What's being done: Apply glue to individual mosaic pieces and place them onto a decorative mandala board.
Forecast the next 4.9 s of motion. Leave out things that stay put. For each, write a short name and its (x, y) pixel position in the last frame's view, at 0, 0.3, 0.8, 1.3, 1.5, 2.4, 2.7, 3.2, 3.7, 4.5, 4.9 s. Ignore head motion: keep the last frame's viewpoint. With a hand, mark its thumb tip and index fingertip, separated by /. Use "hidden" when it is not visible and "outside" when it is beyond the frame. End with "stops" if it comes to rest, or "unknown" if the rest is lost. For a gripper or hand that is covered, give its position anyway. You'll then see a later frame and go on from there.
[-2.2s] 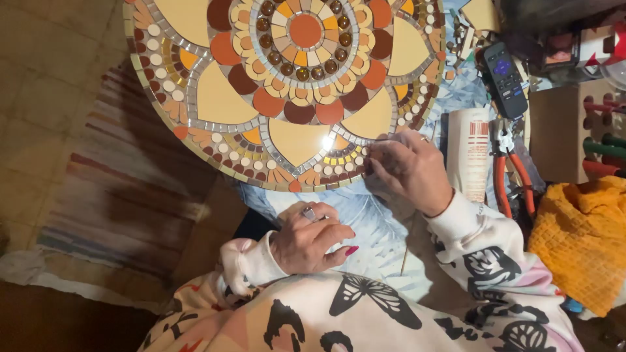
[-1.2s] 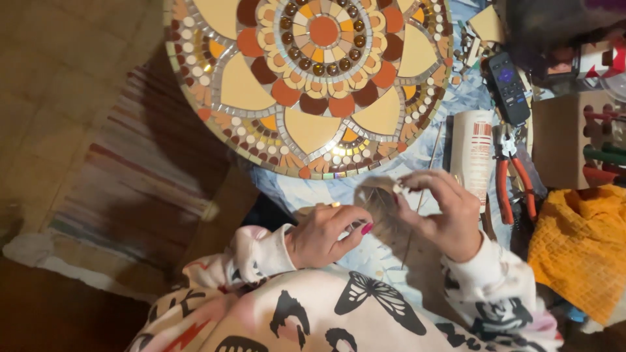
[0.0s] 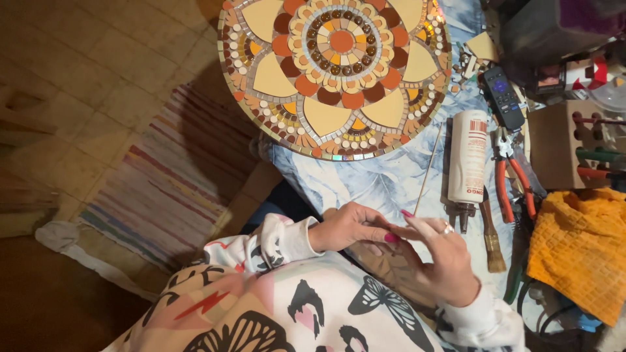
white Congo glue bottle: (468, 158) (475, 154) (517, 149) (550, 235) (548, 242) (550, 254) (553, 256) (551, 257) (549, 262) (590, 176) (477, 130)
small round cream tile: (397, 218) (395, 224) (393, 206) (398, 206) (399, 208) (406, 208) (407, 208) (406, 209) (406, 209) (410, 218) (403, 194)
left hand: (385, 233)/(397, 233) (392, 229)/(396, 221) (388, 210)/(390, 199) (392, 211)/(392, 202) (392, 213)/(393, 202) (397, 215)/(394, 204) (396, 214)/(396, 203) (396, 214)/(395, 203) (396, 215)/(394, 205) (404, 223)/(402, 215) (388, 188)/(404, 195)
right hand: (402, 241)/(408, 215) (454, 178)/(484, 166) (481, 171)/(495, 172) (506, 250)/(550, 226) (501, 251)/(564, 229) (504, 258)/(559, 234) (509, 257)/(556, 235) (508, 259)/(561, 243) (504, 255)/(558, 246) (568, 196)/(576, 182) (464, 142)/(494, 132)

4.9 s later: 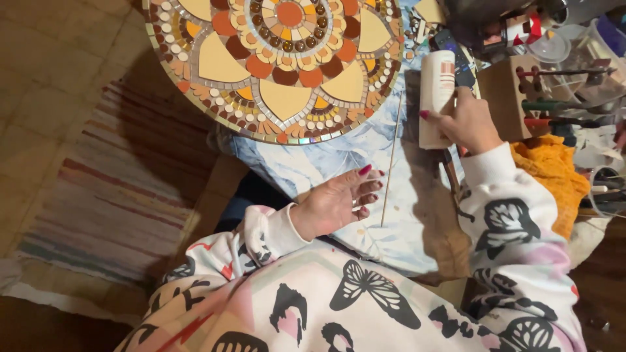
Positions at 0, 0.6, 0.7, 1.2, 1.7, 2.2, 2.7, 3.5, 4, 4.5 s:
round mandala mosaic board: (289, 14) (289, 14) (289, 14) (289, 14) (289, 14) (289, 14) (289, 14) (289, 14) (289, 14) (296, 29)
small round cream tile: (375, 174) hidden hidden hidden (423, 101) (414, 86) (357, 107) (353, 106) (342, 114) (342, 114)
left hand: (359, 172)/(375, 176) (349, 154)/(367, 161) (349, 150)/(367, 155) (354, 153)/(366, 159) (369, 201)/(385, 192) (363, 193)/(373, 196) (360, 196)/(370, 195) (360, 194)/(368, 199) (154, 121)/(136, 96) (126, 70)/(102, 31)
right hand: (427, 115)/(454, 101) (363, 160)/(373, 139) (361, 157)/(368, 138) (364, 154)/(374, 140) (421, 122)/(434, 112) (415, 109)/(427, 100) (357, 132)/(365, 116) (358, 128)/(364, 113) (443, 71)/(432, 73) (436, 63)/(428, 71)

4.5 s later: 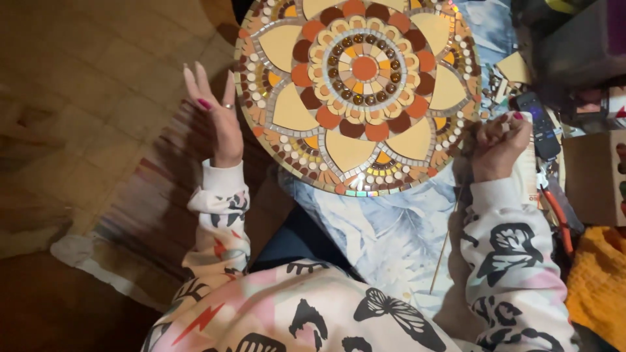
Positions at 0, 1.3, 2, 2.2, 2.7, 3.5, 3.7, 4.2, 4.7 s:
white Congo glue bottle: (526, 168) (526, 168) (526, 168) (526, 168) (526, 168) (530, 142) (529, 131) outside outside
small tan petal-shaped tile: hidden hidden (390, 183) (390, 184) (412, 197) (420, 262) (419, 259) (418, 245) (421, 246)
left hand: (200, 105)/(185, 66) (184, 62)/(159, 25) (318, 199)/(309, 171) (320, 200)/(311, 174) (373, 226)/(372, 199) (408, 263)/(411, 255) (408, 260)/(403, 255) (399, 247)/(401, 246) (399, 247)/(406, 248)
right hand: (519, 115)/(508, 121) (438, 166)/(438, 160) (396, 187)/(400, 179) (396, 187)/(400, 179) (418, 205)/(425, 193) (505, 166)/(549, 152) (498, 163)/(539, 158) (577, 328)/outside (553, 304)/outside

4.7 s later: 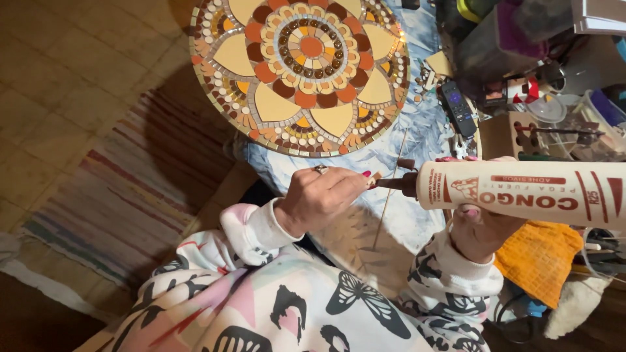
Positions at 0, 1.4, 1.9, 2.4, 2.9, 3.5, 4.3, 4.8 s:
white Congo glue bottle: (518, 191) (521, 191) (448, 135) (440, 141) stops
small tan petal-shaped tile: (374, 179) (376, 181) (379, 196) (374, 199) (364, 200) (358, 171) (351, 169) (351, 169)
left hand: (357, 185)/(362, 180) (360, 190)/(366, 185) (365, 195)/(360, 198) (358, 202)/(357, 211) (351, 204)/(351, 214) (335, 180)/(332, 164) (336, 189)/(336, 170) (338, 190)/(334, 172)
right hand: (471, 207)/(523, 170) (469, 201)/(528, 174) (431, 151)/(461, 147) (380, 209)/(383, 190) (371, 212)/(373, 194) (366, 180)/(370, 168) (356, 181)/(359, 168) (373, 176)/(374, 162)

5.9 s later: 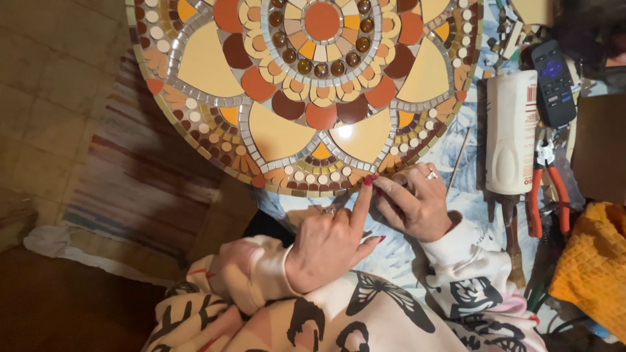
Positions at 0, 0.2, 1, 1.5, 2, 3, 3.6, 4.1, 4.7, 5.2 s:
thin wooden skewer: (453, 176) (453, 176) (453, 176) (453, 176) (453, 176) (453, 176) (449, 193) (472, 190) (522, 182) (522, 175)
left hand: (378, 244)/(364, 185) (378, 242)/(360, 178) (379, 239)/(359, 177) (379, 238)/(359, 176) (375, 236)/(357, 180) (354, 210)/(341, 172) (327, 211)/(317, 177) (318, 231)/(309, 204) (338, 196)/(335, 177) (343, 189)/(339, 172)
right hand: (379, 195)/(377, 178) (379, 195)/(376, 177) (377, 196)/(375, 178) (379, 197)/(376, 177) (380, 195)/(378, 178) (379, 194)/(375, 176) (439, 214)/(456, 216) (482, 238)/(493, 224) (433, 167)/(417, 162) (421, 162)/(406, 159)

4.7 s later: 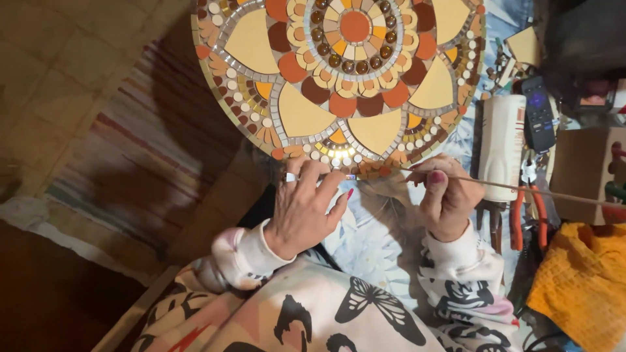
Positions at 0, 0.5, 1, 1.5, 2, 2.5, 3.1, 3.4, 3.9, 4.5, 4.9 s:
white Congo glue bottle: (502, 149) (502, 149) (502, 149) (502, 149) (502, 149) (502, 149) (568, 141) outside outside outside outside
thin wooden skewer: (509, 188) (507, 183) (510, 188) (515, 193) (469, 207) (436, 217) stops
small tan mosaic tile: (366, 170) (366, 170) (366, 170) (367, 175) hidden hidden (397, 255) (399, 260) (400, 273) stops
left hand: (345, 196)/(345, 177) (349, 191)/(349, 173) (362, 188)/(358, 166) (364, 181)/(359, 168) (363, 200)/(364, 197) (380, 255)/(384, 251) (393, 246)/(392, 232) (397, 245)/(389, 233) (388, 246)/(387, 247) (386, 243)/(381, 252) (387, 243)/(379, 253)
right hand: (436, 169)/(419, 168) (424, 167)/(408, 167) (428, 170)/(413, 171) (431, 172)/(414, 173) (495, 184)/(467, 187) (459, 195)/(475, 201) (518, 153)/(541, 139) (577, 279)/outside (512, 293)/(599, 255) (500, 274)/(602, 261) (495, 295)/(581, 276)

